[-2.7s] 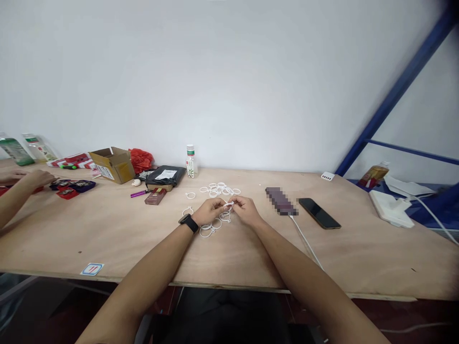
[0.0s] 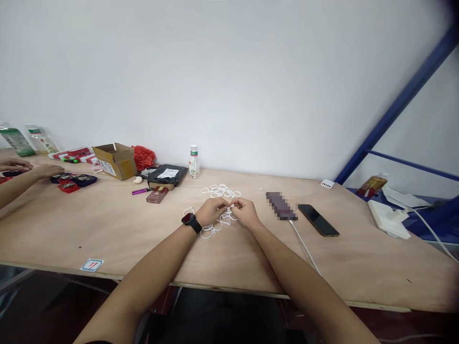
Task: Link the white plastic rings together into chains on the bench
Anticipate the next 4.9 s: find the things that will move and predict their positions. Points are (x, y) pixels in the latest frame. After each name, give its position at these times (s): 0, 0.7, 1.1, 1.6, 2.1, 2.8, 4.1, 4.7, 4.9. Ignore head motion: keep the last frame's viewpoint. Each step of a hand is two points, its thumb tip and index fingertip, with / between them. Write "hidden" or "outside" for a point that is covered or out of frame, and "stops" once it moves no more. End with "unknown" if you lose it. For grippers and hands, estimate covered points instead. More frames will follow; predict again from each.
white plastic ring: (237, 194) (237, 194) (237, 202) (228, 203) (229, 205) hidden hidden hidden hidden
white plastic ring: hidden hidden hidden hidden (230, 193) (234, 194) (229, 204) hidden hidden
left hand: (226, 208)/(230, 208) (218, 209)/(224, 211) (222, 207)/(226, 207) (228, 206)/(230, 199) (228, 207)/(231, 203) (221, 206)/(224, 206) (227, 202)/(224, 208) (222, 206)/(220, 208) (223, 207)/(222, 205)
right hand: (234, 207)/(230, 206) (239, 203)/(236, 192) (238, 202)/(235, 201) (227, 205)/(224, 204) (228, 207)/(225, 207) (235, 195)/(232, 191) (230, 206)/(227, 208) (240, 201)/(234, 193) (238, 205)/(233, 200)

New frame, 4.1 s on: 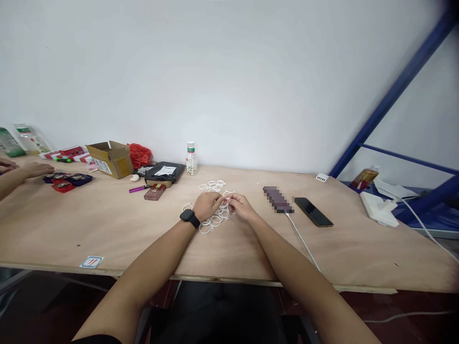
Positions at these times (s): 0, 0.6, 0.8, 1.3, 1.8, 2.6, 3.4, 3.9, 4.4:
left hand: (225, 197)/(223, 203) (220, 201)/(219, 204) (221, 202)/(220, 200) (222, 197)/(222, 194) (222, 195)/(224, 196) (221, 195)/(225, 193) (216, 193)/(219, 195) (219, 197)/(221, 200) (221, 197)/(224, 195)
right hand: (228, 201)/(225, 202) (238, 196)/(232, 189) (236, 200)/(231, 196) (232, 197)/(229, 198) (227, 199)/(224, 195) (224, 197)/(223, 196) (228, 202)/(223, 195) (225, 200)/(222, 201) (227, 200)/(224, 203)

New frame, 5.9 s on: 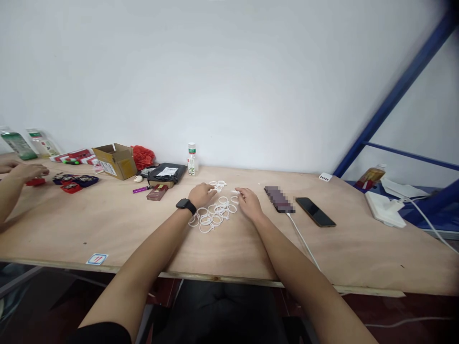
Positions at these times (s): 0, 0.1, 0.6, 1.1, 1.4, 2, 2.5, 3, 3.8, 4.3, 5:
white plastic ring: (212, 190) (213, 190) (213, 189) (227, 200) (226, 201) (228, 203) hidden hidden hidden hidden hidden
white plastic ring: hidden hidden hidden (205, 187) (205, 187) (205, 187) (205, 187) (205, 188) (228, 200) (230, 201) hidden
left hand: (218, 191)/(215, 190) (216, 190)/(212, 190) (212, 188)/(211, 189) (227, 202)/(222, 204) (227, 203)/(221, 205) (230, 204)/(225, 206) (228, 199)/(225, 197) (207, 191)/(207, 192) (226, 200)/(226, 202) (230, 204)/(228, 207) (212, 197)/(213, 195)
right hand: (239, 196)/(234, 191) (235, 201)/(230, 196) (233, 198)/(230, 193) (230, 200)/(225, 200) (229, 203)/(225, 201) (232, 203)/(227, 204) (240, 197)/(232, 194) (234, 201)/(230, 198) (230, 201)/(227, 202) (232, 204)/(230, 207) (238, 197)/(232, 190)

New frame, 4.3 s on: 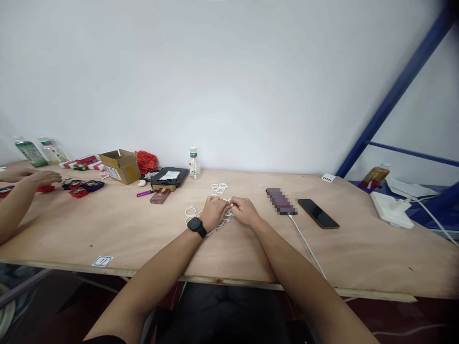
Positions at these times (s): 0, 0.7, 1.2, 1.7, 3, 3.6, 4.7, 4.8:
left hand: (230, 206)/(229, 209) (213, 199)/(215, 197) (222, 197)/(222, 200) (227, 200)/(227, 204) (226, 209)/(220, 210) (213, 202)/(208, 200) (224, 204)/(222, 201) (224, 200)/(223, 197)
right hand: (233, 206)/(231, 209) (238, 199)/(233, 192) (232, 201)/(227, 193) (231, 203)/(225, 201) (218, 193)/(214, 188) (249, 201)/(245, 198) (246, 201)/(244, 198) (247, 198)/(244, 194)

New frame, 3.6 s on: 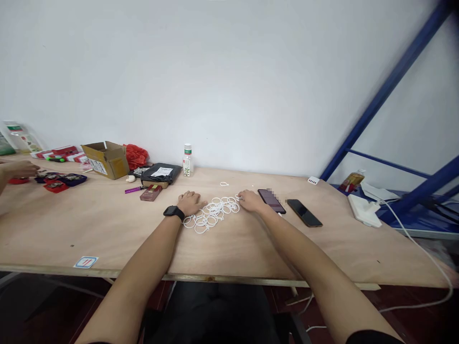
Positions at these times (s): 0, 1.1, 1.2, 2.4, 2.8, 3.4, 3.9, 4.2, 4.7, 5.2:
white plastic ring: hidden hidden (238, 196) (228, 197) (230, 198) (230, 198) hidden hidden hidden hidden
white plastic ring: hidden hidden hidden hidden hidden hidden (250, 199) (250, 199) (247, 197) (230, 202)
left hand: (206, 200)/(201, 198) (217, 202)/(215, 199) (217, 199)/(216, 195) (228, 196)/(222, 198) (229, 197)/(226, 200) (226, 198)/(225, 199) (220, 202)/(215, 203) (223, 202)/(220, 202) (226, 204)/(225, 203) (229, 203)/(230, 202)
right hand: (241, 200)/(238, 197) (239, 200)/(236, 197) (240, 197)/(237, 193) (225, 203)/(226, 198) (228, 203)/(226, 200) (231, 202)/(227, 195) (256, 202)/(250, 199) (252, 201)/(250, 201) (250, 198)/(247, 199) (231, 202)/(230, 204)

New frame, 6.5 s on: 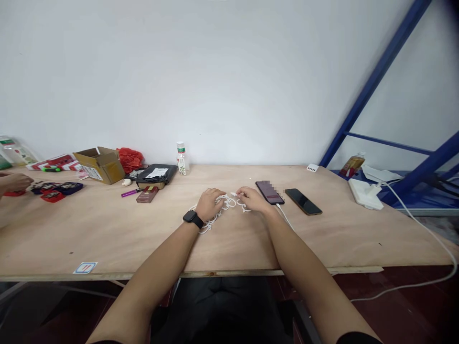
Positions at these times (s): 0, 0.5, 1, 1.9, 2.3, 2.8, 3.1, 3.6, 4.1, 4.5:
white plastic ring: (240, 201) (225, 199) hidden hidden hidden hidden hidden hidden hidden hidden
white plastic ring: (247, 208) (247, 208) (247, 208) (247, 208) (247, 208) (247, 208) (244, 206) (239, 210) (226, 196) (224, 197)
left hand: (224, 199)/(227, 195) (224, 200)/(226, 198) (213, 195)/(219, 193) (227, 197)/(228, 194) (224, 195)/(223, 199) (221, 193)/(220, 196) (217, 196)/(218, 190) (227, 202)/(230, 201) (222, 197)/(227, 194) (221, 198)/(225, 193)
right hand: (238, 195)/(236, 197) (227, 199)/(226, 202) (235, 197)/(229, 188) (227, 197)/(227, 200) (227, 197)/(226, 201) (238, 198)/(231, 186) (244, 209)/(240, 204) (238, 209)/(237, 209) (226, 198)/(226, 198) (224, 198)/(226, 196)

